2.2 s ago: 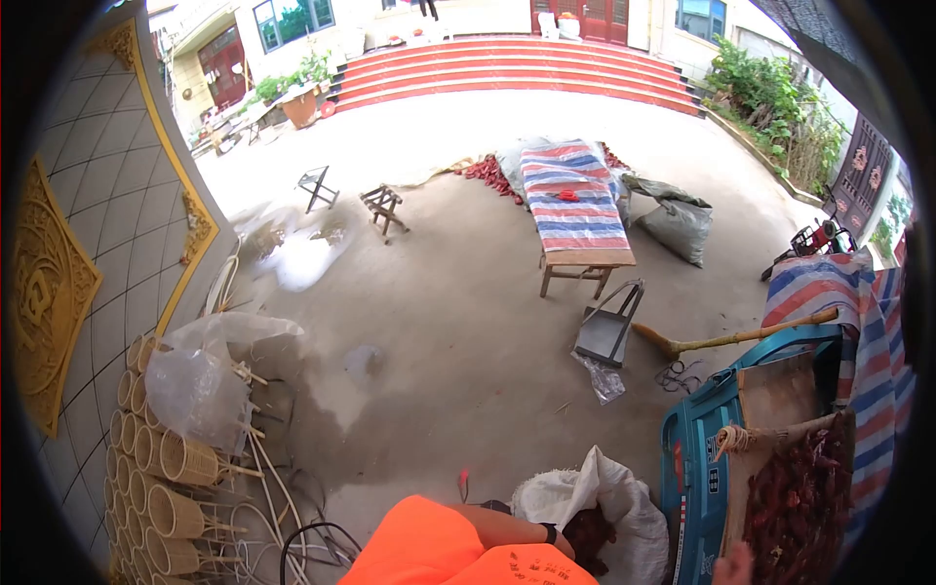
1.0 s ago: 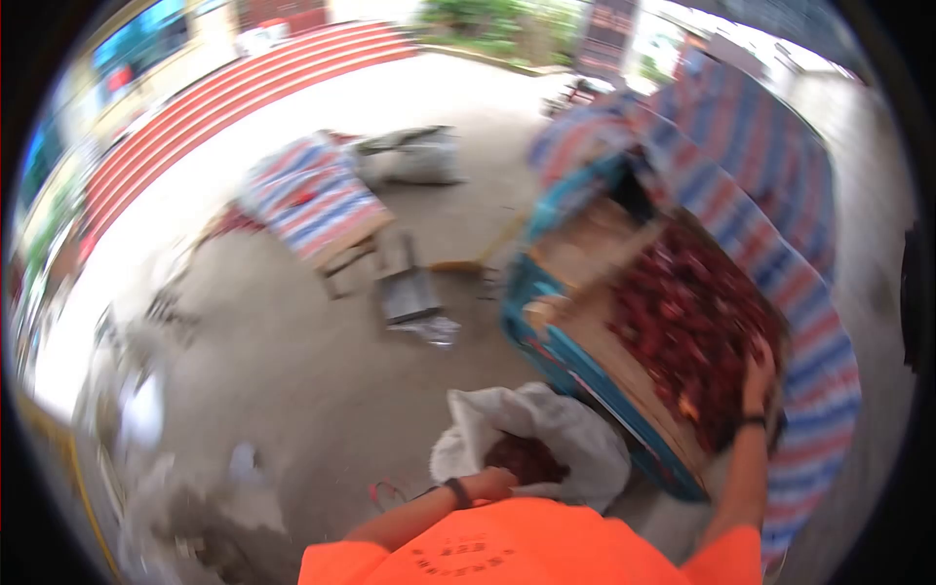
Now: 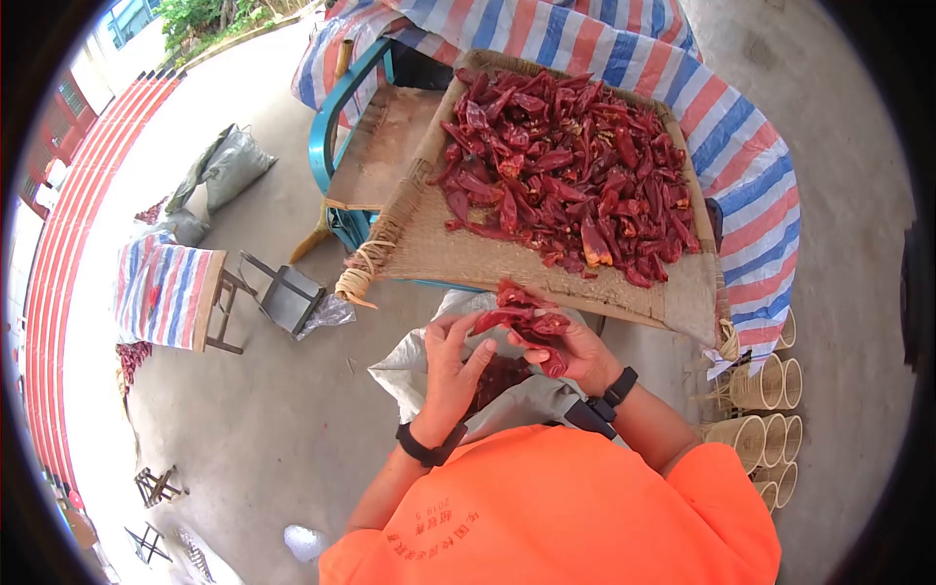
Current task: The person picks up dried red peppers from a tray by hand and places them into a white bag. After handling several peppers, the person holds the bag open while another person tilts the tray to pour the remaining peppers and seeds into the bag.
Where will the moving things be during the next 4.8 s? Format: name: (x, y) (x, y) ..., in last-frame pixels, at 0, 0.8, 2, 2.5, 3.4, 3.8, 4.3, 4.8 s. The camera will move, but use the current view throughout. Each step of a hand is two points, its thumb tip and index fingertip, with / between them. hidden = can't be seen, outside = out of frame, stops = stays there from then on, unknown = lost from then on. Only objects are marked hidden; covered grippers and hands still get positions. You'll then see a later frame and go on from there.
handful of dried red peppers: (529, 325) (531, 344) (539, 360) (530, 380) (548, 387) (549, 376) (529, 375) (542, 360)
left hand: (490, 344)/(480, 317) (445, 364)/(452, 358) (476, 387)/(472, 374) (499, 367)/(499, 365) (490, 368)/(493, 361) (491, 382)/(482, 374) (512, 377)/(517, 383) (473, 393)/(463, 390)
right hand: (542, 309)/(517, 287) (536, 337)/(522, 317) (548, 342)/(529, 332) (534, 364)/(518, 352) (547, 362)/(526, 367) (549, 351)/(534, 352) (532, 344)/(515, 356) (550, 337)/(531, 348)

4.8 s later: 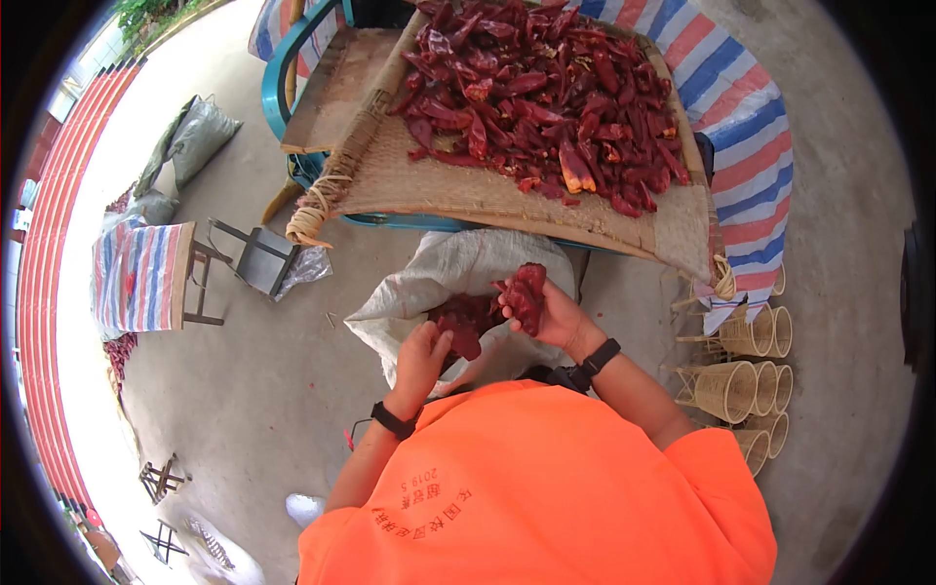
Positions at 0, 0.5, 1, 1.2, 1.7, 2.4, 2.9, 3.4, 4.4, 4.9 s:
handful of dried red peppers: (524, 297) (496, 310) (518, 294) (521, 291) (508, 295) (493, 309) (488, 322) (497, 322) hidden hidden
handful of dried red peppers: hidden hidden hidden hidden hidden hidden hidden hidden (594, 166) (620, 164)
left hand: (450, 337)/(440, 334) (512, 321)/(479, 312) (468, 323)/(457, 303) (446, 325)/(441, 307) (458, 357)/(446, 327) (477, 410)/(481, 406) (473, 408)/(481, 402) (471, 404)/(479, 401) (475, 405)/(482, 400) (475, 393)/(473, 381)
right hand: (531, 271)/(510, 283) (499, 286)/(487, 305) (522, 274)/(510, 281) (523, 272)/(518, 276) (510, 274)/(503, 277) (492, 305)/(486, 303) (500, 303)/(479, 306) (501, 320)/(486, 313) (575, 166)/(606, 98) (612, 154)/(606, 137)

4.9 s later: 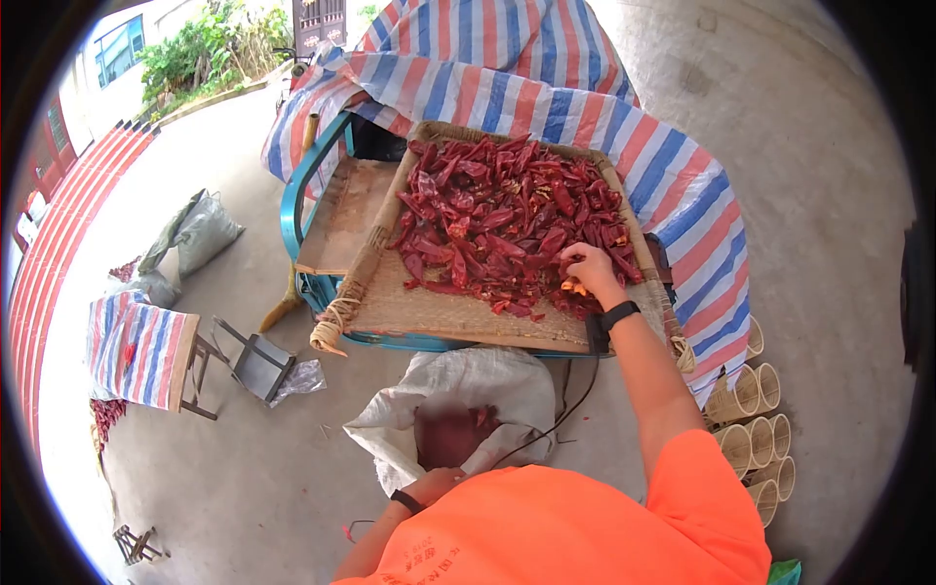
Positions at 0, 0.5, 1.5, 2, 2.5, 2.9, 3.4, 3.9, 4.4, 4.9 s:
handful of dried red peppers: (576, 278) (617, 254) (482, 410) (479, 402) (479, 416) (482, 423) (502, 402) (498, 403) (489, 411) (488, 437)
left hand: (466, 487)/(464, 478) (456, 478)/(458, 461) (459, 404)/(457, 407) (458, 407)/(453, 409) (467, 422)/(463, 424) (472, 435)/(467, 434) (457, 449)/(452, 441) (457, 442)/(462, 441) (456, 432)/(451, 424) (464, 434)/(465, 427)
right hand: (569, 271)/(564, 257) (622, 243)/(625, 232) (485, 402)/(484, 392) (485, 400)/(487, 387) (484, 430)/(476, 411) (487, 409)/(480, 408) (503, 404)/(502, 402) (497, 402)/(496, 400) (488, 410)/(487, 407) (479, 436)/(474, 435)

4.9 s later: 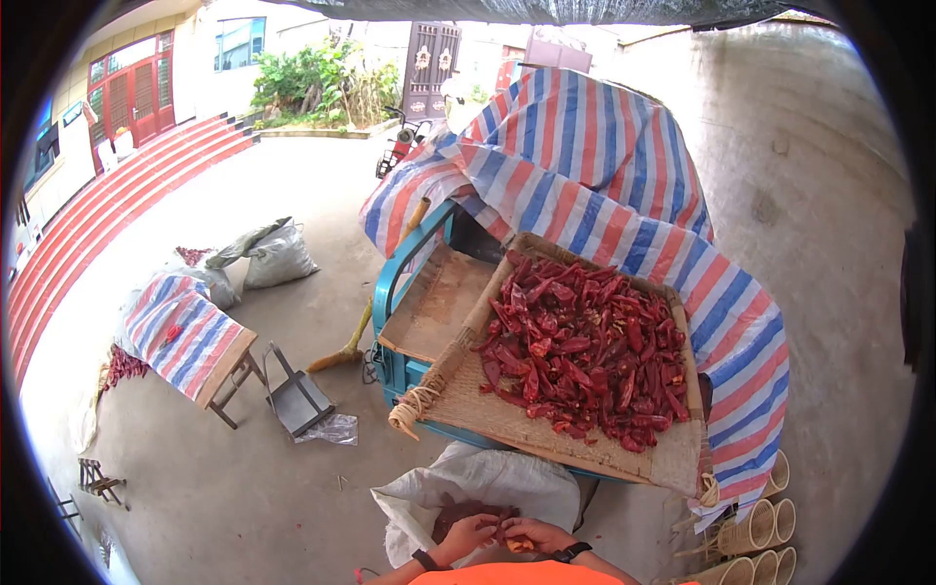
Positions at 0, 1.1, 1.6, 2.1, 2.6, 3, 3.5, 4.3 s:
left hand: (494, 528)/(496, 522) (490, 533)/(485, 527) (504, 531)/(493, 532) (495, 539)/(486, 539) (498, 539)/(492, 518) (490, 535)/(482, 528) (501, 524)/(492, 532) (476, 567)/(478, 567)

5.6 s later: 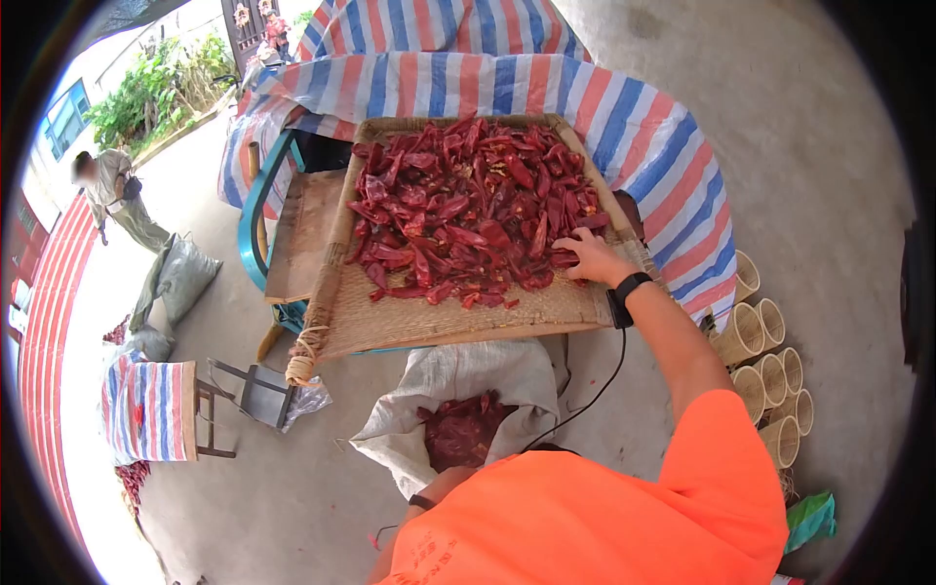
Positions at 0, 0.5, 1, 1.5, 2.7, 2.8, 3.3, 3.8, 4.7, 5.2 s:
handful of dried red peppers: (567, 257) (595, 229) (497, 400) (466, 425) (479, 427) (480, 424) (481, 413) (478, 420) (491, 413) (471, 426)
left hand: (479, 487)/(481, 478) (481, 483)/(484, 473) (463, 426)/(460, 396) (444, 421)/(435, 417) (464, 426)/(465, 419) (467, 427)/(465, 422) (448, 426)/(446, 421) (456, 426)/(459, 421) (450, 453)/(442, 449) (487, 482)/(494, 483)
right hand: (572, 278)/(556, 246) (606, 233)/(595, 215) (513, 401)/(498, 378) (477, 421)/(466, 413) (471, 425)/(462, 415) (475, 422)/(464, 414) (479, 409)/(477, 400) (473, 417)/(467, 410) (487, 411)/(483, 411) (471, 430)/(467, 422)

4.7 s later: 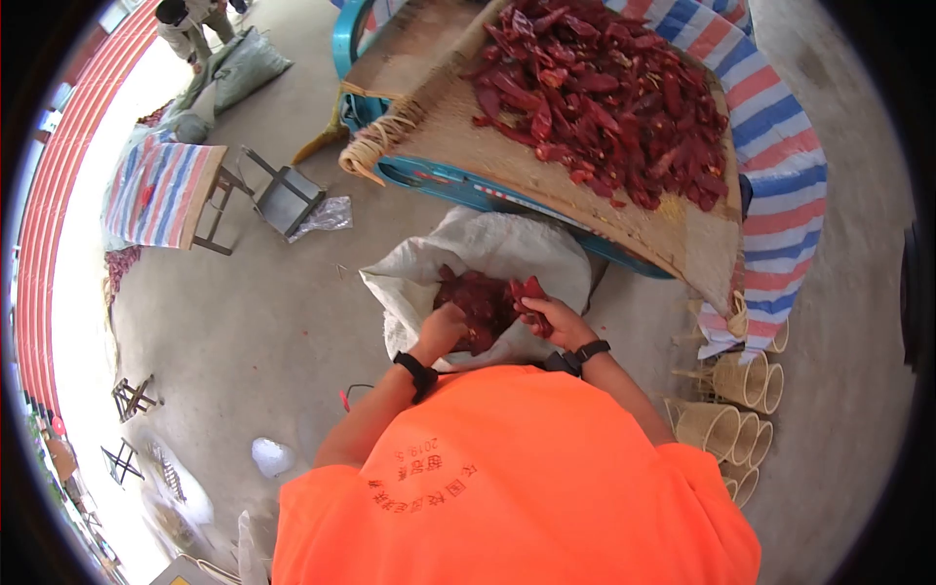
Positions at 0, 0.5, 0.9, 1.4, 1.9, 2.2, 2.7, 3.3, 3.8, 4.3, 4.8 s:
handful of dried red peppers: (531, 306) (505, 309) (494, 306) (505, 285) hidden hidden hidden hidden hidden hidden hidden
handful of dried red peppers: hidden hidden hidden hidden hidden hidden (681, 150) (672, 159) (682, 179) (686, 173) (711, 183)
left hand: (467, 328)/(459, 319) (492, 376)/(496, 380) (496, 319)/(494, 310) (484, 343)/(489, 320) (486, 372)/(486, 367) (487, 369)/(488, 367) (481, 365)/(483, 366) (481, 365)/(486, 368) (481, 370)/(488, 376) (475, 369)/(479, 368) (469, 355)/(470, 338)
right hand: (528, 301)/(522, 299) (504, 313)/(501, 303) (488, 298)/(480, 298) (497, 293)/(488, 282) (640, 235)/(632, 205) (708, 165)/(738, 156) (669, 145)/(703, 146) (665, 171)/(680, 142) (674, 193)/(682, 157) (688, 187)/(686, 154) (707, 171)/(709, 153)

